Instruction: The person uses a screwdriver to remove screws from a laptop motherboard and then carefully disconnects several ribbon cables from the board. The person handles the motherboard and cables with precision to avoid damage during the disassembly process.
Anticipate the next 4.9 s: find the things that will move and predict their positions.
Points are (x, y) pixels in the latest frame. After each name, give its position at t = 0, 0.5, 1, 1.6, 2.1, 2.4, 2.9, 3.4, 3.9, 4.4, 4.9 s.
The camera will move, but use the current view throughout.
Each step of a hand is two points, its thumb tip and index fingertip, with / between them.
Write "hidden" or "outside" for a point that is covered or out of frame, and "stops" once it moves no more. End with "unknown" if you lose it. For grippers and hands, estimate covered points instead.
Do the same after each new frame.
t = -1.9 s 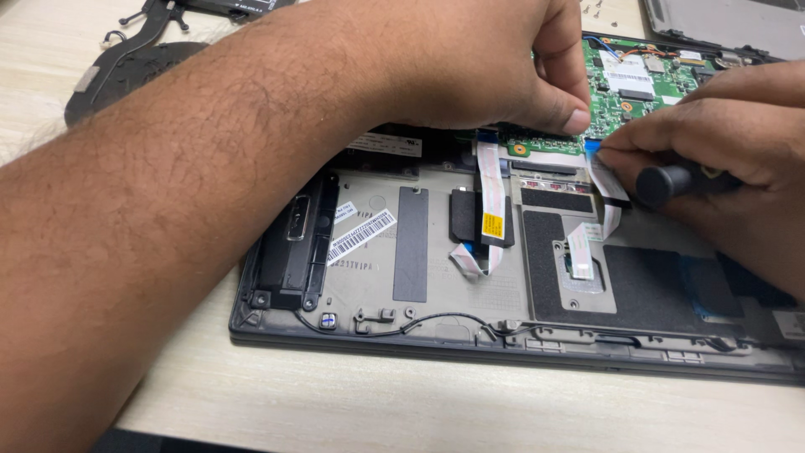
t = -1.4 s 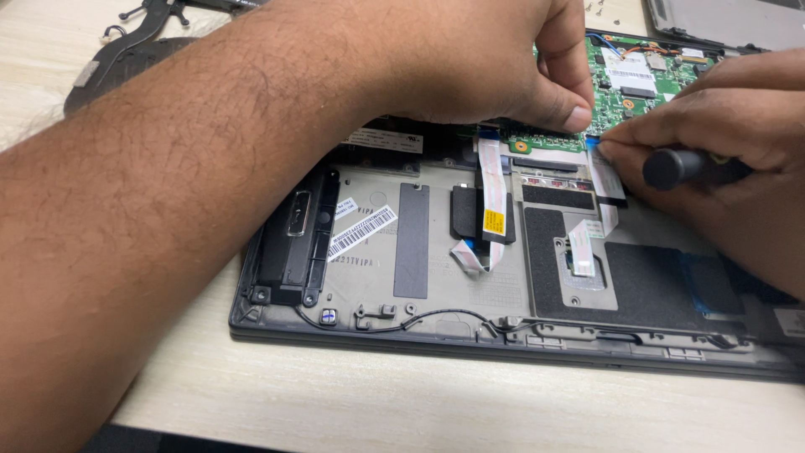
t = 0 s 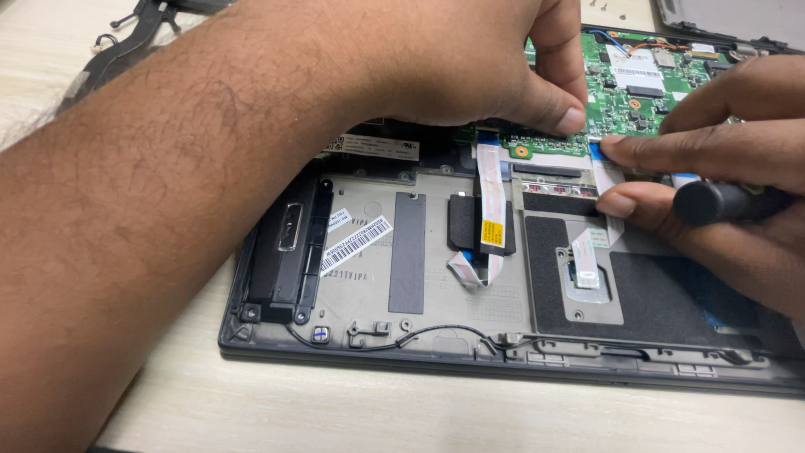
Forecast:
black-handled screwdriver: (723, 201) hidden hidden hidden (768, 189) (749, 188) (769, 163) (719, 124) (672, 146) (647, 156) (757, 72)
left hand: (569, 125)/(545, 96) (574, 121)/(555, 97) (578, 126)/(561, 106) (582, 136)/(568, 108) (577, 134)/(561, 112) (573, 139)/(556, 111) (577, 140)/(558, 116) (574, 139)/(552, 114) (565, 136)/(544, 112) (575, 137)/(555, 112) (565, 117)/(544, 99)
right hand: (606, 222)/(611, 154) (671, 132)/(674, 124) (714, 108)/(703, 122) (685, 173)/(691, 169) (683, 192)/(680, 176) (673, 186)/(670, 168) (680, 180)/(681, 173) (610, 166)/(620, 149) (610, 169)/(602, 142) (614, 190)/(597, 143) (645, 122)/(641, 116)

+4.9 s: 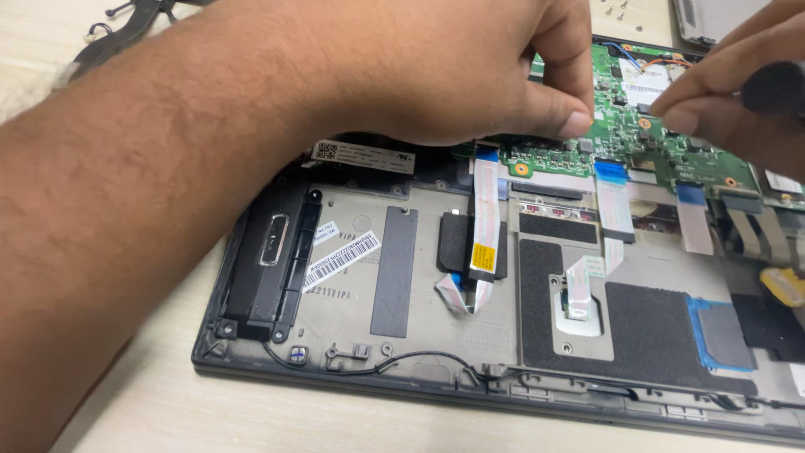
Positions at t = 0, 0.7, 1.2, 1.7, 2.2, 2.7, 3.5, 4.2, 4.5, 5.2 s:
black-handled screwdriver: (777, 88) (741, 137) (724, 129) (720, 134) (688, 135) (709, 142) (565, 261) (594, 290) (580, 300) (595, 301)
white ribbon cable with yellow label: (485, 228) (485, 228) (485, 222) (478, 224) (474, 216) (476, 227) (482, 217) (492, 223) (473, 238) (483, 235)
white ribbon cable with green print and black band: (616, 228) (627, 219) (624, 217) (620, 219) (606, 212) (622, 223) (590, 298) stops
left hand: (577, 130)/(556, 109) (465, 136)/(454, 113) (473, 133)/(432, 130) (454, 139)/(409, 131) (458, 152)/(421, 131) (490, 126)/(456, 121) (470, 105)/(460, 98) (478, 106)/(465, 103) (481, 108)/(465, 109) (475, 113)/(466, 109)
right hand: (658, 134)/(654, 128) (609, 155)/(618, 151) (616, 157)/(616, 148) (615, 163)/(617, 156) (599, 176)/(610, 150) (593, 169)/(599, 150) (561, 259)/(497, 195) (570, 281)/(503, 222) (544, 290)/(488, 232) (514, 273)/(479, 219)

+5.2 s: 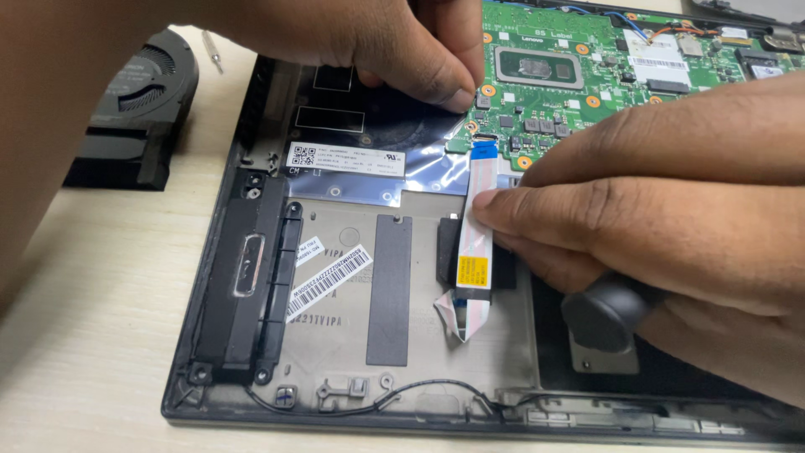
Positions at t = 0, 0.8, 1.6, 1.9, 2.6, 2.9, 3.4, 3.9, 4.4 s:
black-handled screwdriver: (609, 312) (624, 290) (646, 244) (602, 244) (644, 206) (636, 202) (659, 152) (608, 189) (616, 195)
white ribbon cable with yellow label: (477, 234) (480, 226) (493, 234) stops
left hand: (462, 96)/(451, 90) (457, 100)/(433, 94) (474, 152)/(456, 91) (494, 153)/(457, 92) (464, 119)/(442, 107) (462, 124)/(442, 115) (441, 133)/(411, 120) (435, 129)/(410, 110) (442, 135)/(407, 113)
right hand: (515, 279)/(473, 222) (510, 264)/(481, 212) (524, 234)/(506, 165) (541, 194)/(496, 149) (545, 191)/(500, 156) (544, 193)/(494, 149) (521, 184)/(522, 149) (504, 190)/(499, 160) (509, 187)/(505, 147)

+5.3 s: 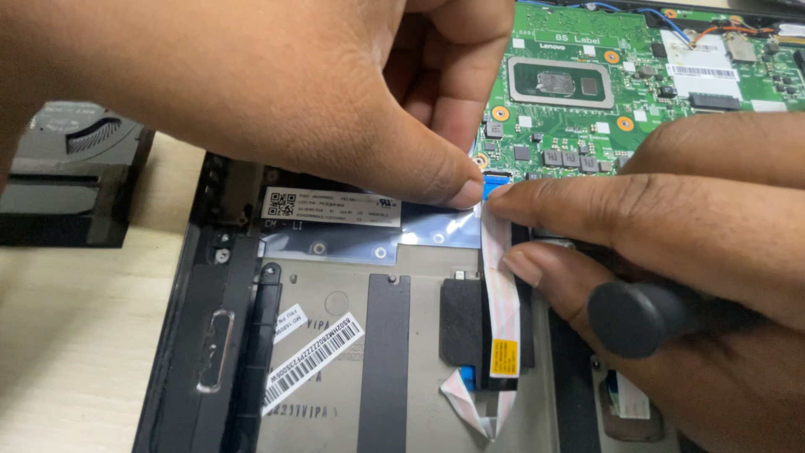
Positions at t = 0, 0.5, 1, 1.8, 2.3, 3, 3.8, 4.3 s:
black-handled screwdriver: (654, 315) (643, 309) (647, 304) (656, 276) (594, 309) (694, 267) (673, 343) (636, 389)
white ribbon cable with yellow label: (502, 305) (496, 304) (499, 303) (502, 300) (491, 295) (493, 293) (496, 292) (470, 296)
left hand: (448, 198)/(413, 150) (451, 199)/(447, 167) (452, 210)/(429, 184) (451, 210)/(442, 171) (444, 205)/(439, 176) (441, 193)/(426, 162) (439, 211)/(410, 160) (438, 229)/(389, 156)
right hand: (533, 265)/(503, 192) (527, 270)/(496, 199) (527, 259)/(502, 201) (541, 235)/(512, 183) (545, 265)/(505, 195) (552, 234)/(529, 182) (538, 257)/(487, 220) (498, 323)/(459, 262)

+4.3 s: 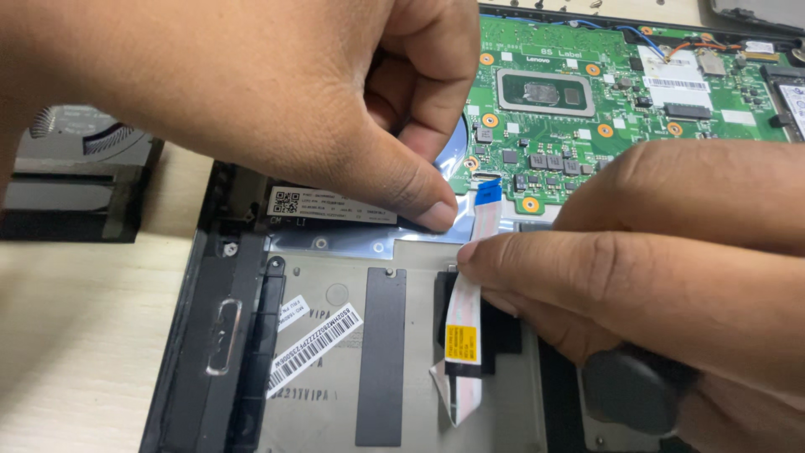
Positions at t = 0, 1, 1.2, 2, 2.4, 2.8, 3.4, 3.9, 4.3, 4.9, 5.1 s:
black-handled screwdriver: (635, 390) (744, 355) (786, 242) (797, 210) (803, 233) (796, 212) outside (757, 262) (713, 293) (645, 340) (674, 342)
white ribbon cable with yellow label: (470, 297) (500, 276) (509, 280) (521, 229) (521, 224) (514, 238) (529, 217) (518, 240) (506, 224) (490, 256) (502, 277)
left hand: (438, 230)/(391, 157) (485, 157)/(426, 154) (497, 152)/(427, 155) (526, 176)/(425, 151) (543, 232)/(443, 184) (521, 229)/(447, 179) (494, 210)/(467, 174) (551, 211)/(496, 170) (428, 95)/(407, 148) (446, 106)/(428, 143) (455, 126)/(430, 138)
right hand: (498, 323)/(460, 262) (517, 286)/(518, 240) (559, 204)/(585, 173) (565, 204)/(575, 179) (590, 212)/(611, 166) (602, 214)/(610, 154) (578, 200)/(606, 158) (555, 206)/(572, 152) (542, 228)/(545, 149) (512, 293)/(463, 205) (524, 281)/(481, 207)

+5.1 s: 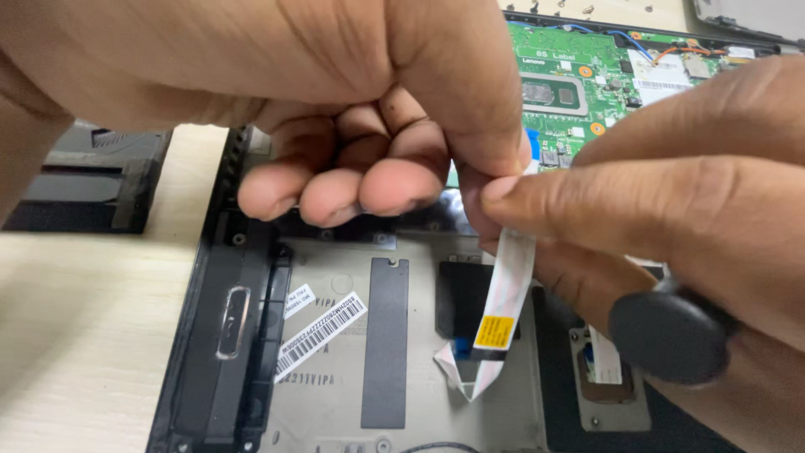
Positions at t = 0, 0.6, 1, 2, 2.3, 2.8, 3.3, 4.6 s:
black-handled screwdriver: (673, 333) (674, 330) (645, 323) (642, 331) (639, 331) (638, 341) (618, 325) (616, 320)
left hand: (467, 133)/(440, 145) (463, 153)/(440, 140) (466, 171)/(446, 144) (454, 154)/(449, 132) (454, 165)/(454, 140) (450, 162)/(436, 135) (454, 178)/(450, 162) (450, 163)/(437, 143)
right hand: (531, 279)/(492, 208) (511, 288)/(523, 242) (511, 276)/(528, 251) (520, 270)/(516, 235) (509, 275)/(506, 237) (510, 277)/(507, 239) (515, 266)/(506, 235) (513, 265)/(511, 245)

